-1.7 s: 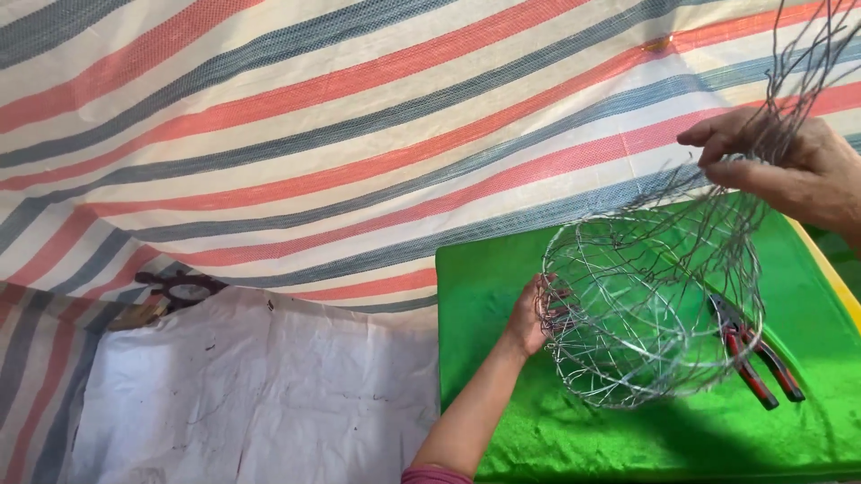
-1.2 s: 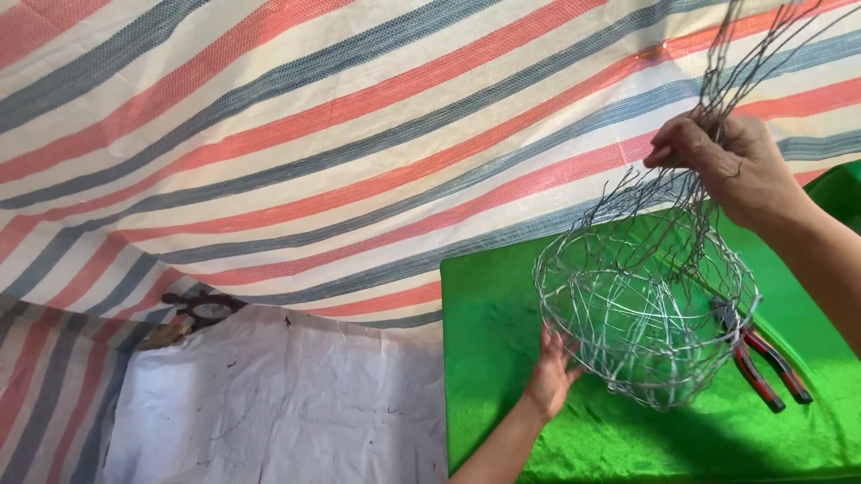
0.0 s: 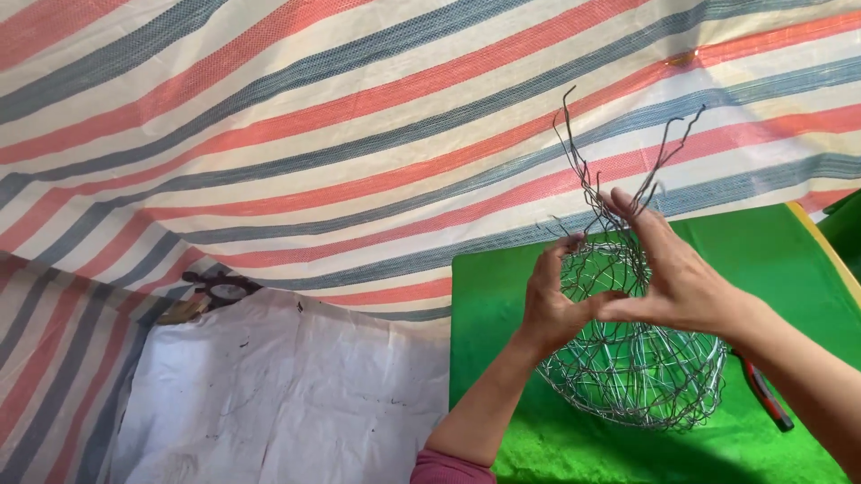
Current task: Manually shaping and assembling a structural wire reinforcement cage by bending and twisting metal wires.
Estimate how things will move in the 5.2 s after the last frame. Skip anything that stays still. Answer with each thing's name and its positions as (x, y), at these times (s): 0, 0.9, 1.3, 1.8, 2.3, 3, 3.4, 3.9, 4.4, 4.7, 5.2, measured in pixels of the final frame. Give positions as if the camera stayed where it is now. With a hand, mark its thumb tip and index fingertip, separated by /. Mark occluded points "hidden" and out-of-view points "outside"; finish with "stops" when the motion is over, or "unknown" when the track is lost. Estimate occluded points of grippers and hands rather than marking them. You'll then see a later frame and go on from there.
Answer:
silver wire cage: (630, 329) (637, 332) (638, 326) (629, 320) (616, 315) stops
left hand: (616, 293)/(580, 238) (603, 323)/(576, 208) (628, 303)/(590, 216) (600, 334)/(536, 235) (601, 376)/(542, 325) (582, 365)/(562, 348) (580, 362)/(567, 349) (576, 359)/(566, 346) (596, 368)/(573, 347) (620, 380)/(578, 354) (612, 368)/(578, 351)
right hand: (604, 321)/(614, 191) (610, 265)/(584, 263) (597, 258)/(570, 212) (664, 367)/(687, 294) (654, 362)/(671, 328) (625, 372)/(629, 357) (624, 369)/(627, 355) (622, 373)/(626, 366) (617, 377)/(620, 356) (617, 374)/(614, 358) (626, 382)/(653, 360)

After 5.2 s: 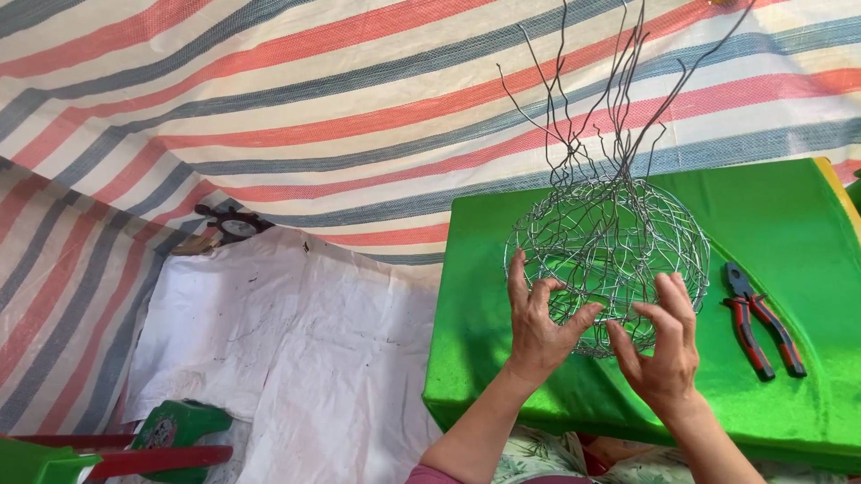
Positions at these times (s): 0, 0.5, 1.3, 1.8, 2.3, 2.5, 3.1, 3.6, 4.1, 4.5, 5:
right hand: (608, 323)/(639, 302) (606, 324)/(617, 297) (628, 318)/(640, 301) (626, 322)/(631, 289) (621, 326)/(630, 292) (632, 320)/(639, 283) (648, 293)/(663, 255) (630, 298)/(652, 250) (623, 282)/(641, 234) (631, 285)/(646, 252) (631, 287)/(625, 251)

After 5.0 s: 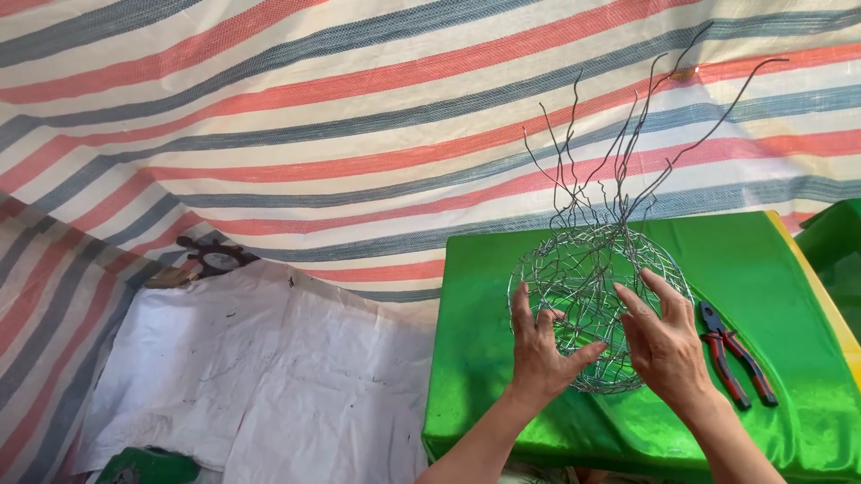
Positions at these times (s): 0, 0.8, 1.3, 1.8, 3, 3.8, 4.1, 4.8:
silver wire cage: (600, 294) (602, 287) (601, 289) (611, 296) (612, 244) (609, 226) (621, 213) (689, 219)
left hand: (601, 345)/(561, 319) (604, 342)/(563, 317) (530, 306)/(500, 246) (636, 265)/(624, 181) (641, 140)/(630, 143) (633, 55)/(612, 101) (679, 45)/(670, 84) (728, 40)/(708, 81)
right hand: (626, 321)/(620, 288) (624, 328)/(630, 281) (624, 329)/(640, 278) (626, 337)/(625, 290) (714, 332)/(729, 280) (719, 360)/(732, 313) (750, 387)/(759, 340) (760, 389)/(769, 366)

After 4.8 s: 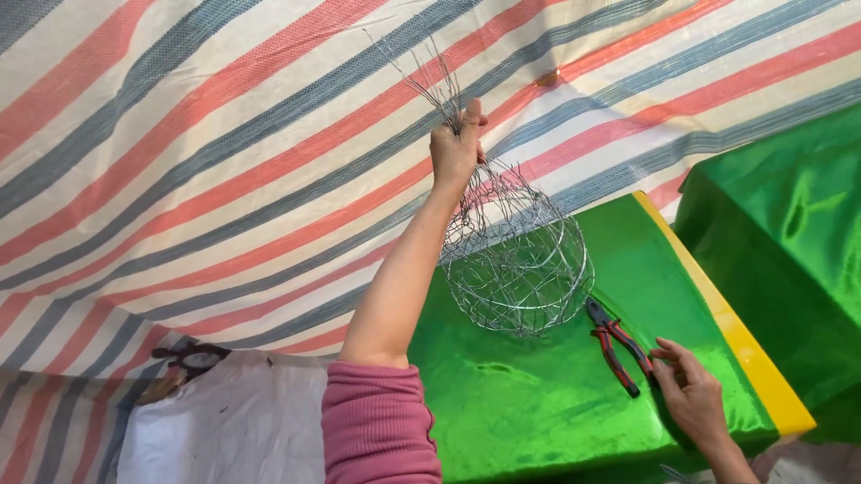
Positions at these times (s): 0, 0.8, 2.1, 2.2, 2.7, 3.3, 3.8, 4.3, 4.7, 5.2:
silver wire cage: (514, 249) (501, 266) (471, 280) (472, 281) (474, 309) (466, 343) (456, 338) (445, 339) stops
left hand: (477, 104)/(492, 129) (510, 131)/(509, 163) (429, 239)/(436, 177) (444, 239)/(446, 171) (470, 246)/(482, 212) (459, 247)/(454, 198) (458, 241)/(461, 225) (449, 254)/(451, 230) (441, 248)/(459, 252) (444, 246)/(456, 252)
right hand: (654, 367)/(658, 342) (667, 361)/(670, 340) (494, 270)/(511, 212) (492, 269)/(507, 212) (486, 305)/(495, 244) (490, 340)/(486, 268) (475, 237)/(381, 252) (455, 195)/(413, 192) (469, 209)/(460, 209) (445, 180)/(446, 205)

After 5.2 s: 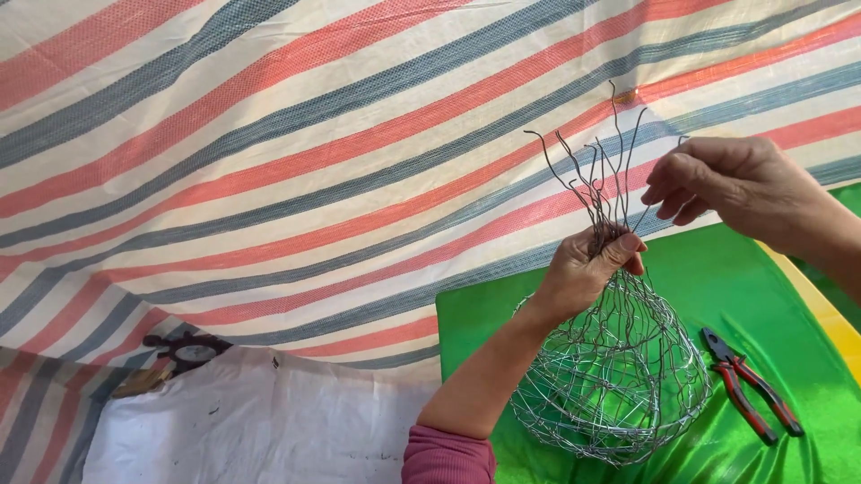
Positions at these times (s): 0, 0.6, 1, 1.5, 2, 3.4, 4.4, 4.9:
silver wire cage: (611, 360) (611, 355) (619, 350) (601, 351) (613, 351) (730, 317) (687, 325) (666, 325)
left hand: (636, 243)/(641, 252) (623, 253)/(616, 206) (538, 291)/(513, 233) (512, 361)/(485, 328) (508, 376)/(507, 348) (715, 471)/(678, 396) (734, 446)/(737, 431) (714, 427)/(711, 404)
right hand: (666, 163)/(648, 195) (668, 217)/(649, 197) (718, 310)/(697, 288) (716, 360)/(706, 338) (706, 399)/(709, 349) (853, 322)/(789, 300) (750, 311)/(673, 304) (741, 302)/(685, 298)

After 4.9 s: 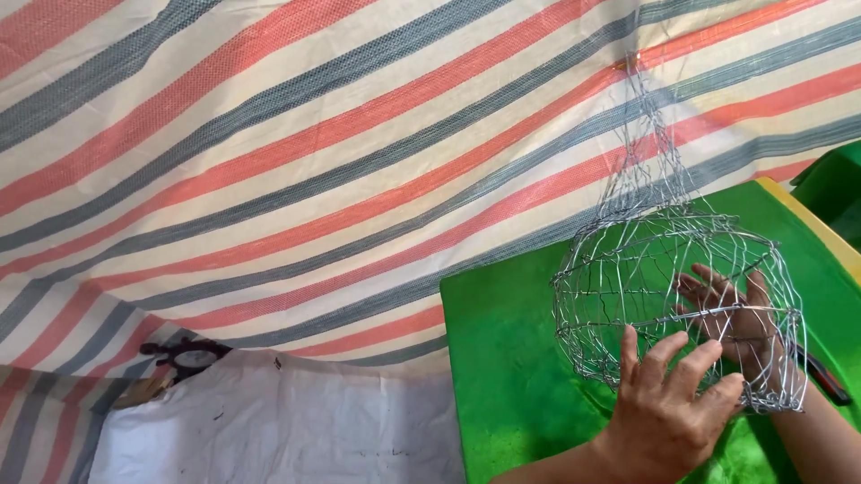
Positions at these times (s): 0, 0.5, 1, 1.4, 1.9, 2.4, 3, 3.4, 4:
silver wire cage: (677, 296) (641, 297) (643, 299) (666, 298) (668, 295) (620, 252) (615, 263) (628, 266) (641, 269)
left hand: (742, 401)/(737, 376) (723, 370)/(717, 367) (734, 388)/(738, 376) (550, 281)/(524, 256) (552, 264)/(561, 251) (562, 276)/(545, 248) (559, 280)/(556, 269) (583, 293)/(577, 276) (578, 302)/(582, 282)
right hand: (755, 266)/(694, 267) (751, 291)/(748, 260) (699, 312)/(699, 281) (742, 310)/(739, 293) (764, 327)/(767, 305) (711, 292)/(712, 244) (730, 282)/(741, 249) (672, 305)/(672, 285) (722, 296)/(713, 288)

